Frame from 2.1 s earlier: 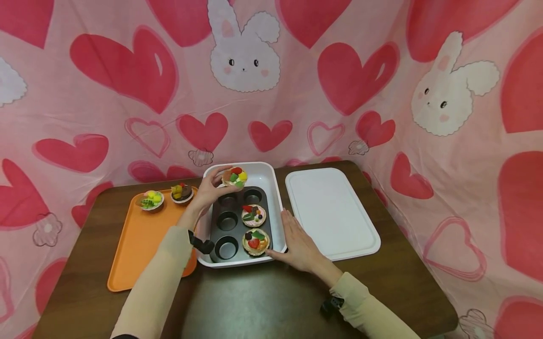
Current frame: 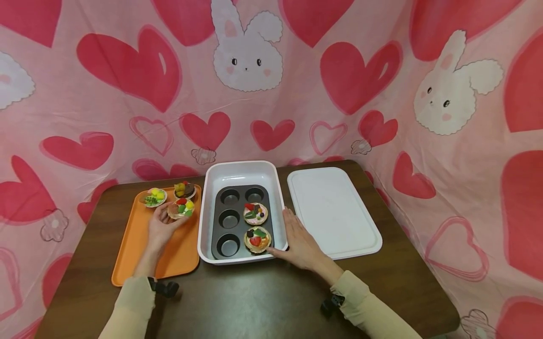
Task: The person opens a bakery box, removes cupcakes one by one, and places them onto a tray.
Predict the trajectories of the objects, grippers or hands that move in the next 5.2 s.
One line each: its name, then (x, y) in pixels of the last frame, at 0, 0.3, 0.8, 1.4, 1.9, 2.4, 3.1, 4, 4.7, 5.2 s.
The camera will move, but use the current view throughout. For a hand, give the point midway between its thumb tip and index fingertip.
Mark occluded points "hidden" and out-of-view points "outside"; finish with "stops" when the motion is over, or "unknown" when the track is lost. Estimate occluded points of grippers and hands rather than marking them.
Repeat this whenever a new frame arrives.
left hand: (175, 210) (175, 212) (178, 214) (180, 218) (181, 217) (209, 206) (247, 216) (251, 215) (253, 214) (251, 208)

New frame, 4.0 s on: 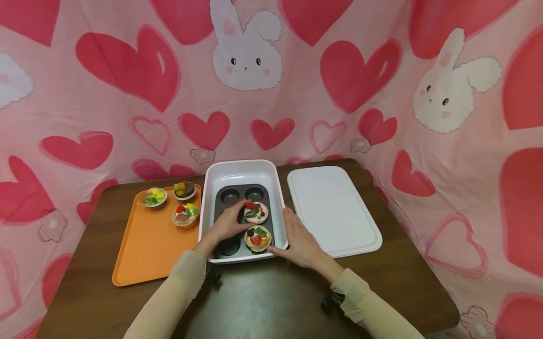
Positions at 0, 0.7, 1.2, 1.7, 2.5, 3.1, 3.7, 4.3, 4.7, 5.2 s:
pink-frosted cupcake with berries: (256, 213) (256, 212) (253, 204) (250, 198) (233, 194) (208, 201) (163, 206) (145, 218) stops
left hand: (251, 214) (253, 213) (251, 208) (248, 201) (229, 194) (201, 203) (155, 209) (136, 219) (134, 223) (134, 224)

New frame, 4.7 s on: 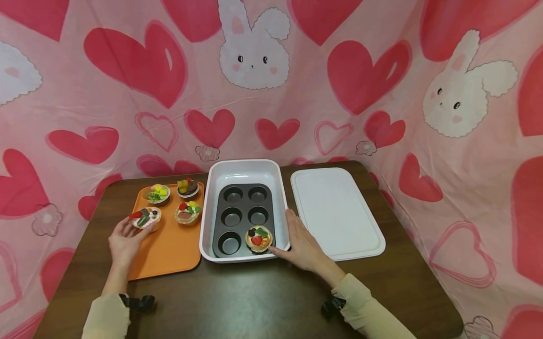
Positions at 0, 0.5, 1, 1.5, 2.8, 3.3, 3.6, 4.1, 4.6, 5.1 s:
left hand: (136, 220) (135, 221) (133, 226) (130, 225) (170, 226) (198, 230) (210, 230) (227, 229) (243, 238) (251, 242)

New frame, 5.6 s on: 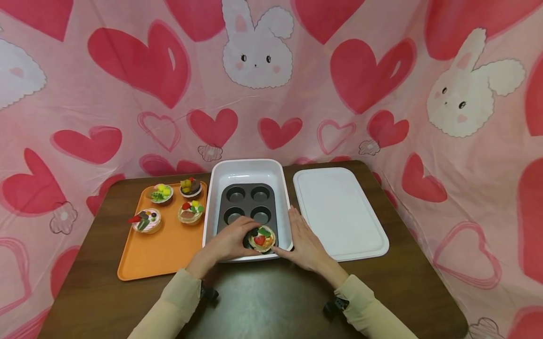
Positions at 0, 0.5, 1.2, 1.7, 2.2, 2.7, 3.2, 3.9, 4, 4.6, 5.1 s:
cream cupcake with strawberry, blackberry and leaf: (261, 239) (261, 238) (260, 238) (257, 234) (259, 234) (257, 226) (255, 220) (247, 215) (244, 216) (233, 217) (218, 216)
left hand: (260, 243) (262, 243) (260, 242) (260, 238) (262, 234) (258, 227) (256, 221) (248, 216) (246, 217) (234, 217) (217, 215)

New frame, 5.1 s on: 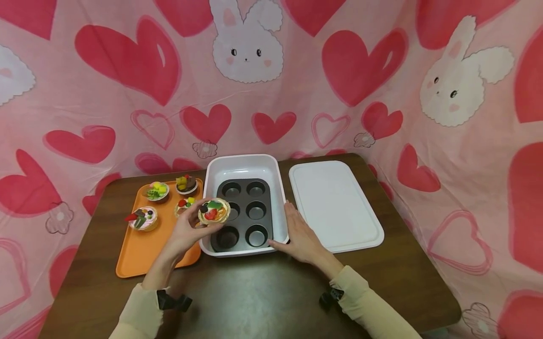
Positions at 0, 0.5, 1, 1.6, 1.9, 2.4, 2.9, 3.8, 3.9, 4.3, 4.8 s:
cream cupcake with strawberry, blackberry and leaf: (214, 212) (205, 214) (195, 216) (184, 218) (180, 221) (179, 225) (185, 233) stops
left hand: (213, 211) (203, 214) (193, 214) (182, 218) (179, 220) (178, 224) (184, 232) (182, 238) (180, 238) (179, 238) (171, 241)

